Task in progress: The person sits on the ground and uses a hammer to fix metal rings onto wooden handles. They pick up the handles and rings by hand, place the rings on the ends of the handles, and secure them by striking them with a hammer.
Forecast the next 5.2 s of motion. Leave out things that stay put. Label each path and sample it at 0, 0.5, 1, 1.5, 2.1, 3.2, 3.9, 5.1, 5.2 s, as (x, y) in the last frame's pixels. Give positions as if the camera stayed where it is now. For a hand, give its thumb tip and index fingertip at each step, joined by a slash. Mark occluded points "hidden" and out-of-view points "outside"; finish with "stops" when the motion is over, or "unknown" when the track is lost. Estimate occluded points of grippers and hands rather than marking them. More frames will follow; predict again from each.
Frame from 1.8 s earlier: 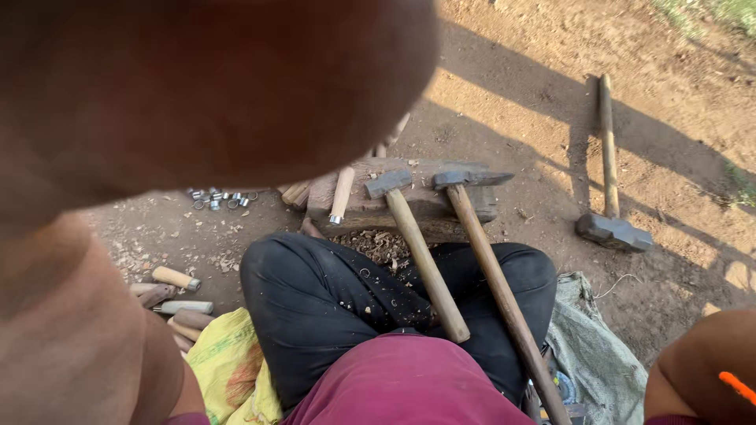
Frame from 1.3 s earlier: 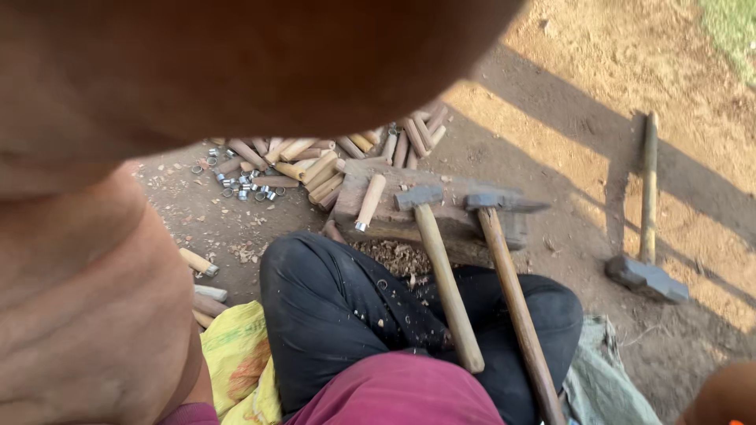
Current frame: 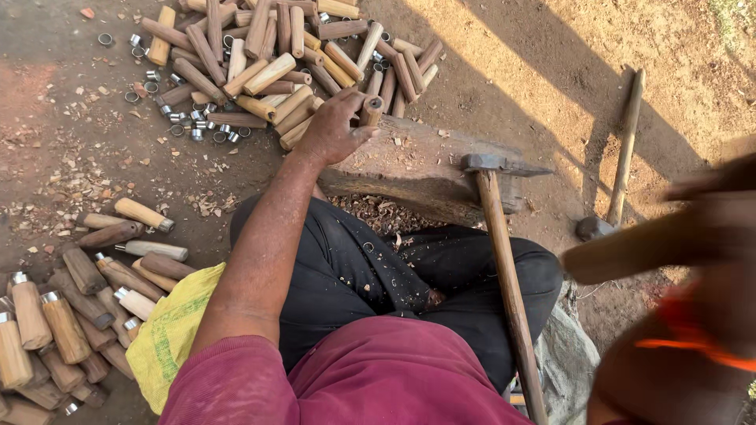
short wooden-handled hammer: (685, 233) (473, 170) (455, 144) (454, 209) (638, 120) (423, 168) (419, 167) (433, 277) (433, 277)
long-handled pointed adze hammer: (507, 272) (507, 272) (507, 272) (507, 272) (507, 272) (507, 272) (507, 272) (505, 243) (510, 242)
light wooden handle with metal ferrule: (370, 116) (370, 117) (375, 113) (351, 138) (372, 124) (370, 135) (375, 130) (376, 129) (378, 116)
left hand: (377, 135)/(370, 103) (377, 129)/(370, 95) (380, 131)/(372, 96) (349, 160)/(344, 131) (382, 138)/(374, 114) (383, 143)/(373, 122) (391, 145)/(366, 118) (387, 113)/(375, 91) (383, 91)/(384, 77)
right hand: (595, 237)/(697, 178) (444, 189)/(456, 89) (464, 150)/(437, 88) (442, 232)/(457, 173) (556, 236)/(674, 156) (436, 202)/(428, 120) (435, 210)/(427, 139) (487, 249)/(509, 201) (499, 247)/(510, 195)

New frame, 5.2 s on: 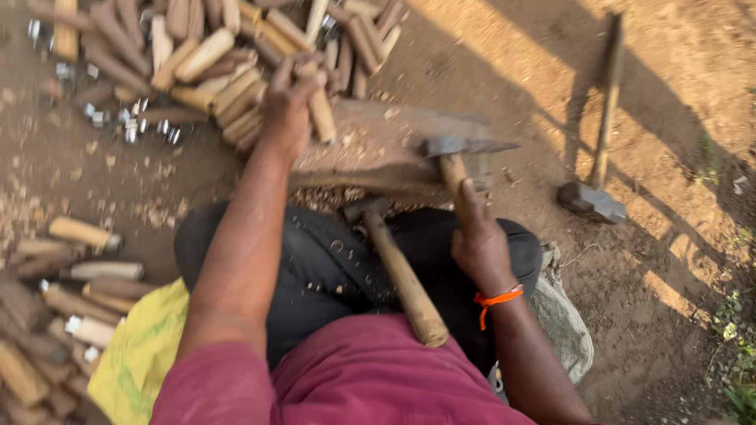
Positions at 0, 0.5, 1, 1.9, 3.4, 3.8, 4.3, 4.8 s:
long-handled pointed adze hammer: (470, 224) (457, 203) (407, 213) (409, 210) (414, 206) (415, 208) (419, 206) (413, 208)
light wooden handle with metal ferrule: (318, 104) (314, 133) (322, 135) stops
left hand: (321, 73)/(320, 54) (291, 83)/(319, 101) (309, 84)/(314, 102) (309, 81)/(316, 97) stops
right hand: (459, 233)/(468, 180) (445, 229)/(464, 154) (397, 234)/(388, 167) (401, 234)/(395, 167) (396, 228)/(395, 161) (398, 232)/(399, 168) (402, 229)/(402, 164) (396, 228)/(392, 165)

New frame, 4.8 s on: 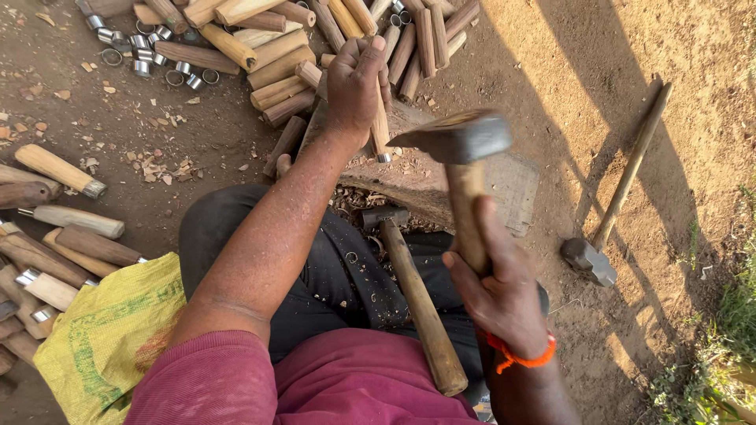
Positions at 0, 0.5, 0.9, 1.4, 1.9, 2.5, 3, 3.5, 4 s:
long-handled pointed adze hammer: (475, 242) (453, 234) (454, 232) (471, 242) (492, 245) (457, 236) (459, 235) (478, 233) (461, 236)
light wooden handle with metal ferrule: (379, 118) (384, 126) (387, 134) (389, 122) (384, 121) (385, 118) (384, 120) (387, 121) (391, 124)
left hand: (380, 40)/(380, 63) (383, 52)/(384, 55) (388, 47)/(382, 46) (391, 59)/(388, 50) (394, 47)/(393, 54) (395, 61)/(396, 53) (386, 35)/(385, 54) (390, 41)/(384, 54) (390, 56)/(385, 54)
right hand: (444, 253)/(477, 194) (442, 252)/(466, 191) (440, 248)/(461, 191) (446, 249)/(470, 190) (457, 253)/(499, 193) (434, 242)/(454, 179) (439, 247)/(466, 181) (450, 248)/(482, 189) (441, 247)/(466, 185)

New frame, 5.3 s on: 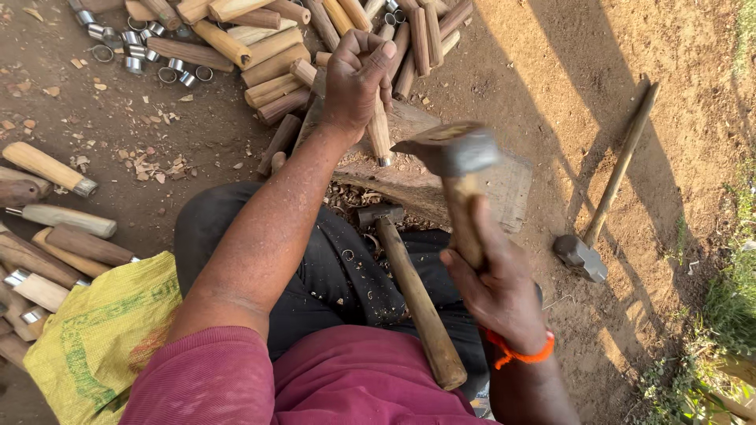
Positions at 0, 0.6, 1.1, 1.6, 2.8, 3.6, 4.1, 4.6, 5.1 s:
long-handled pointed adze hammer: (470, 244) (460, 237) (444, 235) (468, 241) (447, 232) (461, 230) (460, 239) (486, 263) (507, 244)
light wooden handle with metal ferrule: (378, 123) (376, 120) (374, 124) (375, 120) (375, 121) (375, 115) (374, 122) (373, 168) (505, 243)
left hand: (392, 47)/(383, 51) (375, 31)/(385, 45) (384, 38)/(376, 55) (370, 30)/(372, 53) (384, 29)/(376, 36) (399, 48)/(385, 34) (400, 47)/(388, 43) (399, 101)/(388, 92) (487, 208)/(482, 187)
right hand: (443, 254)/(475, 197) (439, 253)/(476, 189) (426, 248)/(451, 189) (433, 251)/(466, 191) (433, 252)/(457, 192) (434, 247)/(464, 184) (438, 252)/(468, 191) (478, 237)/(497, 198) (507, 272)/(533, 235)

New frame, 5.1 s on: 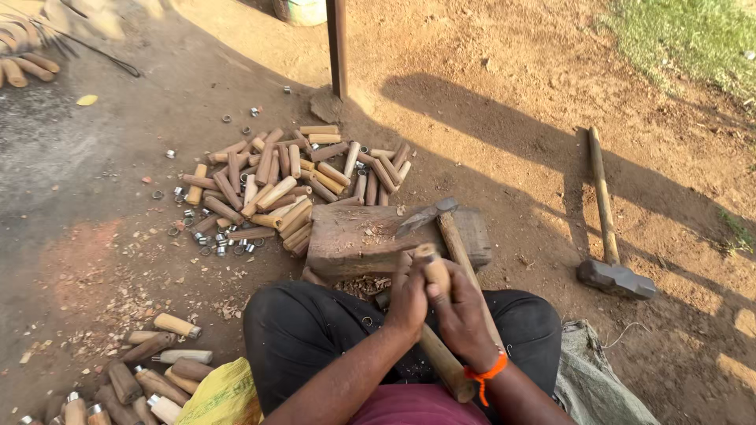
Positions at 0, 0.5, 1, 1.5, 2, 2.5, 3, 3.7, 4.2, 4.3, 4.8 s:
light wooden handle with metal ferrule: (433, 272) (418, 303) (347, 292) outside outside stops
yellowish wooden handle: (265, 221) (265, 221) (265, 221) (265, 221) (265, 221) (265, 221) (265, 221) (231, 216) (227, 245) (236, 241) (252, 235)
left hand: (414, 256)/(422, 250) (426, 295)/(427, 305) (314, 264)/(340, 270) outside outside (145, 353)/(122, 347) (252, 245)/(248, 230) (208, 227)/(218, 221) (244, 258)/(228, 248) (249, 257)/(235, 243) (263, 248)/(246, 243)
right hand: (430, 284)/(434, 255) (429, 329)/(414, 308) (407, 335)/(410, 288) (429, 340)/(424, 309) (428, 328)/(428, 300) (418, 352)/(417, 320) (443, 344)/(442, 318) (432, 342)/(432, 317) (431, 338)/(433, 316) (430, 337)/(433, 316) (426, 332)/(424, 304)

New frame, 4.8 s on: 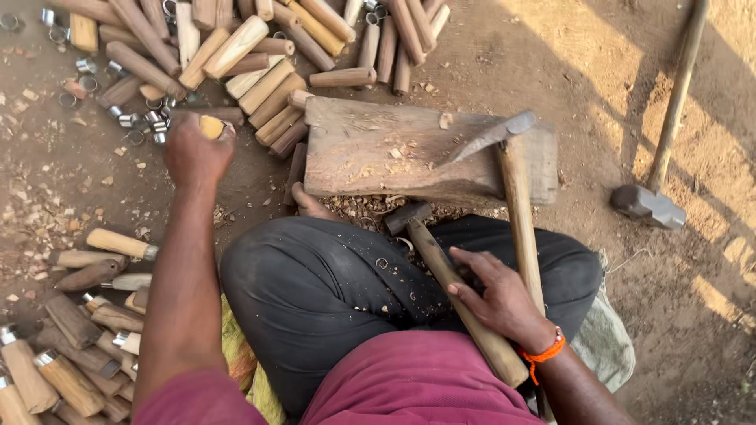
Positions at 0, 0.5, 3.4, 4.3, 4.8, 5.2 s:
long-handled pointed adze hammer: (524, 242) (533, 257) hidden (529, 303) (534, 277) (578, 290)
yellowish wooden handle: (211, 128) (368, 136) (296, 210) (353, 190) (352, 160) (328, 152)
left hand: (232, 130)/(205, 121) (379, 150)/(361, 127) (243, 185)/(284, 180) (375, 173)/(350, 150) (374, 173)/(358, 153) (357, 156)/(329, 142)
right hand: (450, 285)/(452, 248) (508, 256)/(542, 219) (452, 250)/(469, 200) (519, 290)/(534, 242) (523, 279)/(542, 225) (567, 283)/(596, 237)

